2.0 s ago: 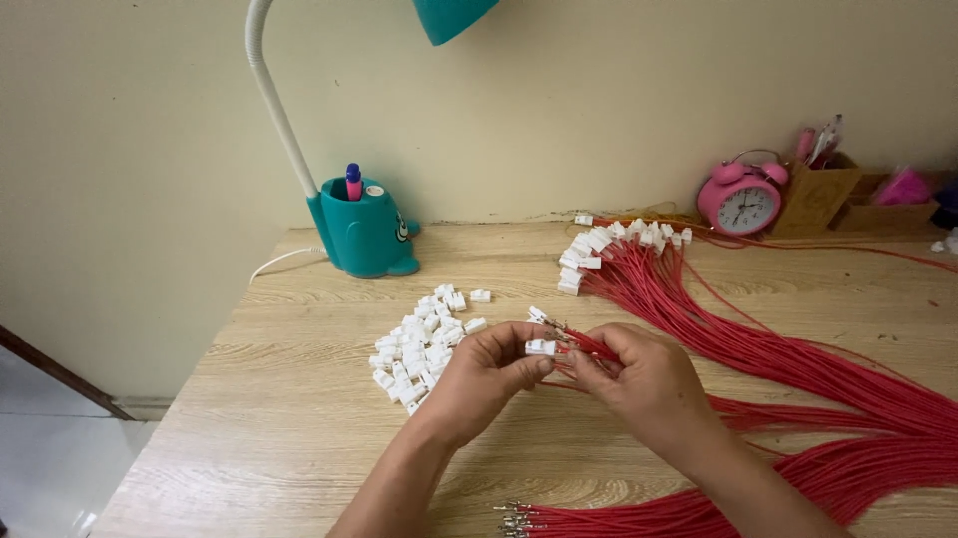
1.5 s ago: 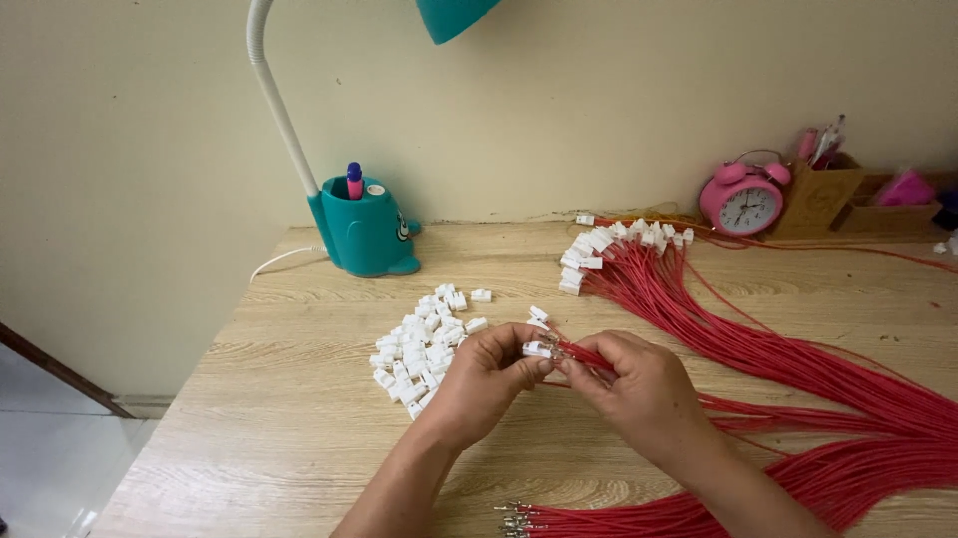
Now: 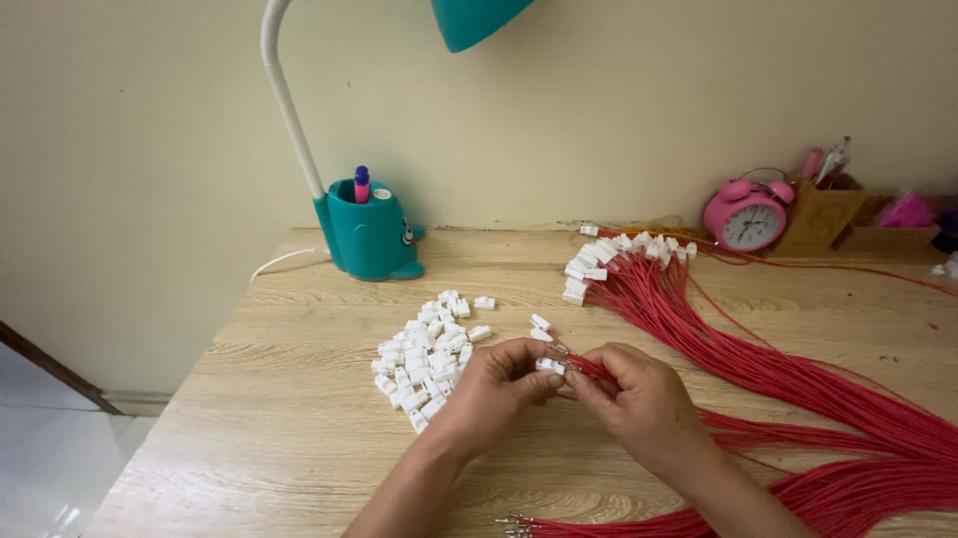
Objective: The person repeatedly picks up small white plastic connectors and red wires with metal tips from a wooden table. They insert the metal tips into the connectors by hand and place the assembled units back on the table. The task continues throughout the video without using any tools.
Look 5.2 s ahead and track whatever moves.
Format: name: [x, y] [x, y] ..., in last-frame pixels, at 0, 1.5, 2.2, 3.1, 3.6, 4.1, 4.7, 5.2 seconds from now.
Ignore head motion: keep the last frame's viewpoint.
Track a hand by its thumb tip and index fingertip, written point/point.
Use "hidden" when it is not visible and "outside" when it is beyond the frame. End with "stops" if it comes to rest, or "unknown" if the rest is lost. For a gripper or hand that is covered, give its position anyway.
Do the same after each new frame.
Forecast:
small bunch of red wires with metal tips: [590, 368] [606, 341] [607, 344] [572, 404] [596, 359] [605, 362] stops
white plastic connector: [551, 366] hidden [524, 407] [524, 407] hidden hidden hidden hidden
white plastic connector: [479, 333] [479, 333] [479, 333] [479, 333] [507, 348] [536, 363] [538, 367] [540, 370]
left hand: [564, 377]/[567, 366] [562, 352]/[574, 352] [551, 345]/[546, 330] [458, 345]/[464, 339] [480, 341]/[483, 338] [544, 382]/[535, 358] stops
right hand: [572, 381]/[580, 385] [593, 354]/[597, 376] [588, 355]/[578, 354] [557, 423]/[539, 400] [577, 371]/[566, 345] [587, 391]/[584, 379] [593, 381]/[593, 371] [589, 388]/[592, 379]

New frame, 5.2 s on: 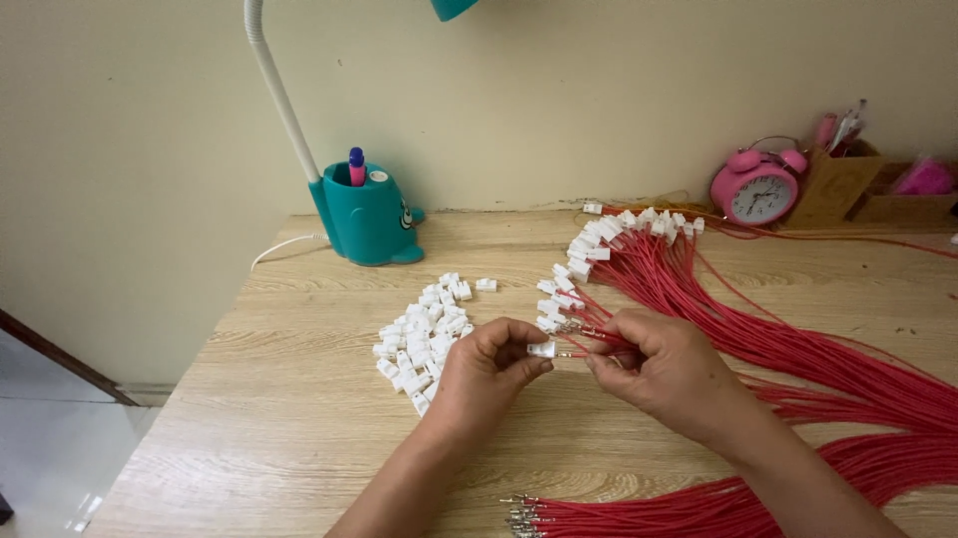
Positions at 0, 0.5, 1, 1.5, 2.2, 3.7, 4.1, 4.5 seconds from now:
small bunch of red wires with metal tips: [611, 339] [609, 340] [600, 344] [608, 340] [600, 344] [600, 345] [588, 353] [598, 348]
left hand: [548, 367]/[542, 342] [551, 360]/[544, 340] [550, 352]/[553, 335] [553, 353]/[559, 330] [557, 360]/[564, 346] [555, 360]/[565, 347] [562, 367]/[563, 365] [553, 359]/[561, 347]
right hand: [592, 366]/[595, 357] [581, 358]/[573, 347] [576, 363]/[576, 356] [583, 355]/[571, 347] [580, 359]/[585, 356] [577, 359]/[592, 364] [572, 368]/[586, 379] [574, 358]/[572, 363]

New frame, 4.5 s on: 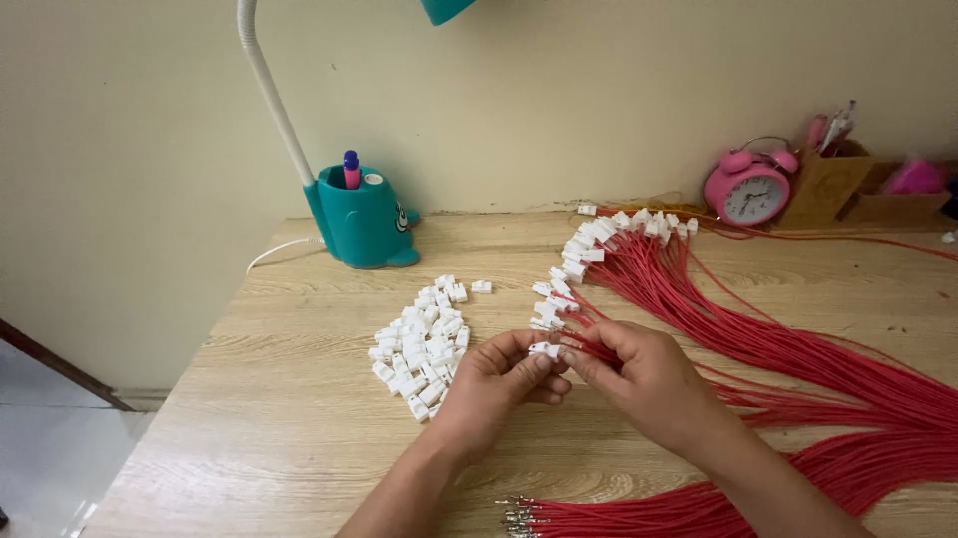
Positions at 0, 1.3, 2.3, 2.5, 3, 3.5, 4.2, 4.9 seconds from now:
small bunch of red wires with metal tips: [593, 348] [591, 336] [606, 337] [612, 338] [607, 340] [601, 345] stops
white plastic connector: [482, 285] [482, 285] [482, 285] [495, 287] [535, 341] [533, 345] [542, 347] [541, 350]
left hand: [548, 360]/[556, 348] [537, 342]/[540, 337] [481, 291]/[480, 277] [489, 296]/[490, 286] [531, 353]/[539, 345] [532, 355]/[540, 338] [542, 358]/[553, 348] [550, 360]/[559, 344]
right hand: [569, 359]/[567, 364] [579, 341]/[562, 342] [581, 345]/[582, 351] [582, 345]/[583, 348] [584, 353]/[582, 350] [584, 358]/[590, 361] [570, 362]/[583, 371] [571, 363]/[576, 370]

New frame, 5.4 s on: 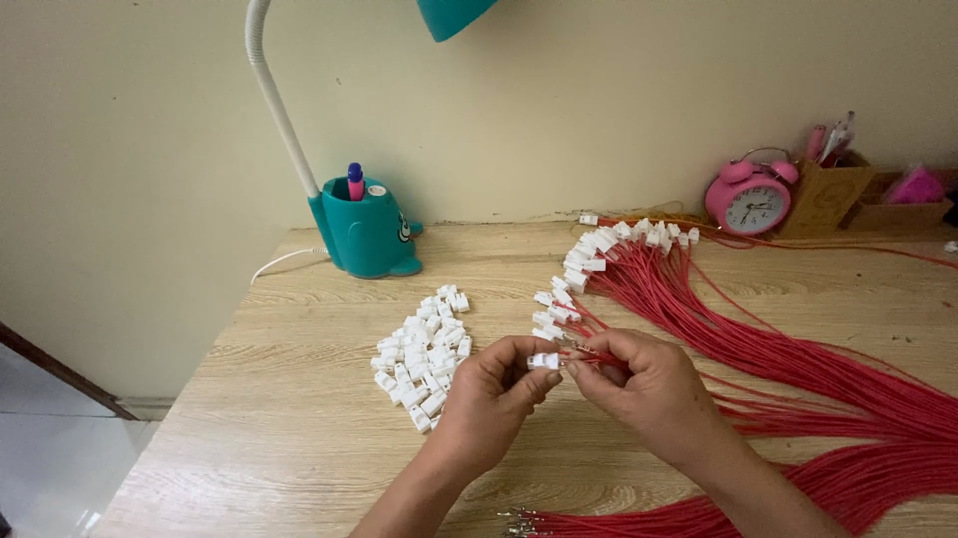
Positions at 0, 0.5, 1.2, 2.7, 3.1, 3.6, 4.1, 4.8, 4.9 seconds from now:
small bunch of red wires with metal tips: [603, 357] [597, 366] [598, 365] [611, 332] [605, 340] [590, 349] [596, 347] [620, 327] [622, 325]
white plastic connector: [446, 290] [446, 290] [446, 290] hidden hidden [543, 349] [535, 347] [525, 345] [523, 345]
left hand: [558, 373]/[562, 355] [555, 372]/[559, 360] [563, 374]/[565, 366] [450, 309]/[459, 301] [496, 280]/[480, 275] [536, 337]/[544, 340] [538, 347]/[545, 346] [527, 349]/[533, 325] [528, 351]/[527, 317]
right hand: [574, 370]/[575, 369] [569, 379]/[568, 379] [571, 377]/[581, 385] [597, 341]/[592, 343] [589, 345]/[594, 356] [583, 355]/[578, 361] [578, 359]/[581, 362] [609, 333]/[606, 335] [611, 333]/[607, 335]

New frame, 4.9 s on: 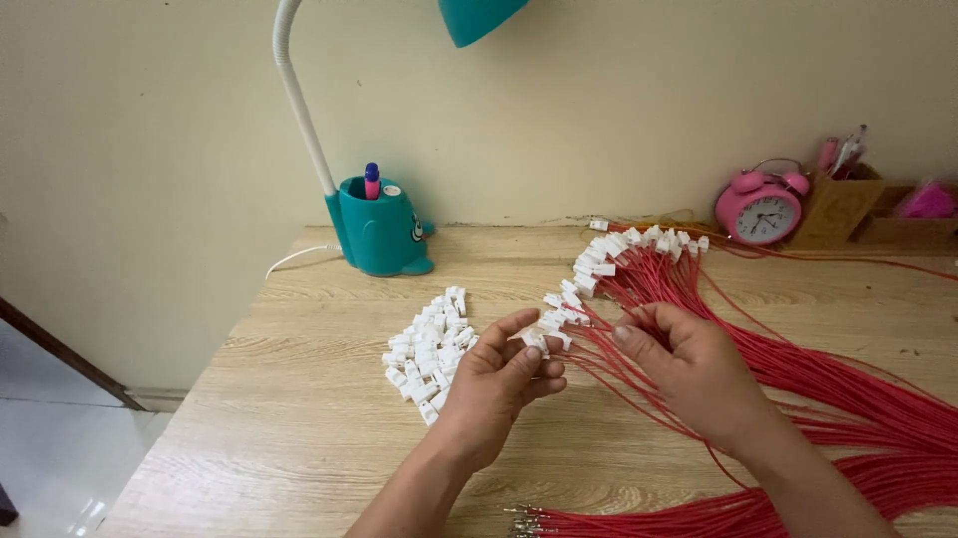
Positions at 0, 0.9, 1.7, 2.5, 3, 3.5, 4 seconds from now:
small bunch of red wires with metal tips: [632, 326] [619, 335] [621, 343] [612, 349] [610, 359] [607, 346] [598, 350]
white plastic connector: [534, 342] [538, 347] [549, 351] [555, 356] [566, 360] [545, 340] hidden
left hand: [539, 349]/[538, 316] [539, 356]/[535, 330] [539, 351]/[549, 335] [543, 353]/[549, 343] [557, 359]/[560, 349] [549, 347]/[545, 311] [556, 354]/[558, 354]
right hand: [621, 333]/[617, 336] [603, 345]/[597, 346] [604, 356]/[600, 357] [589, 363]/[590, 361] [585, 369]/[582, 372] [599, 350]/[578, 338] [584, 359]/[590, 368]

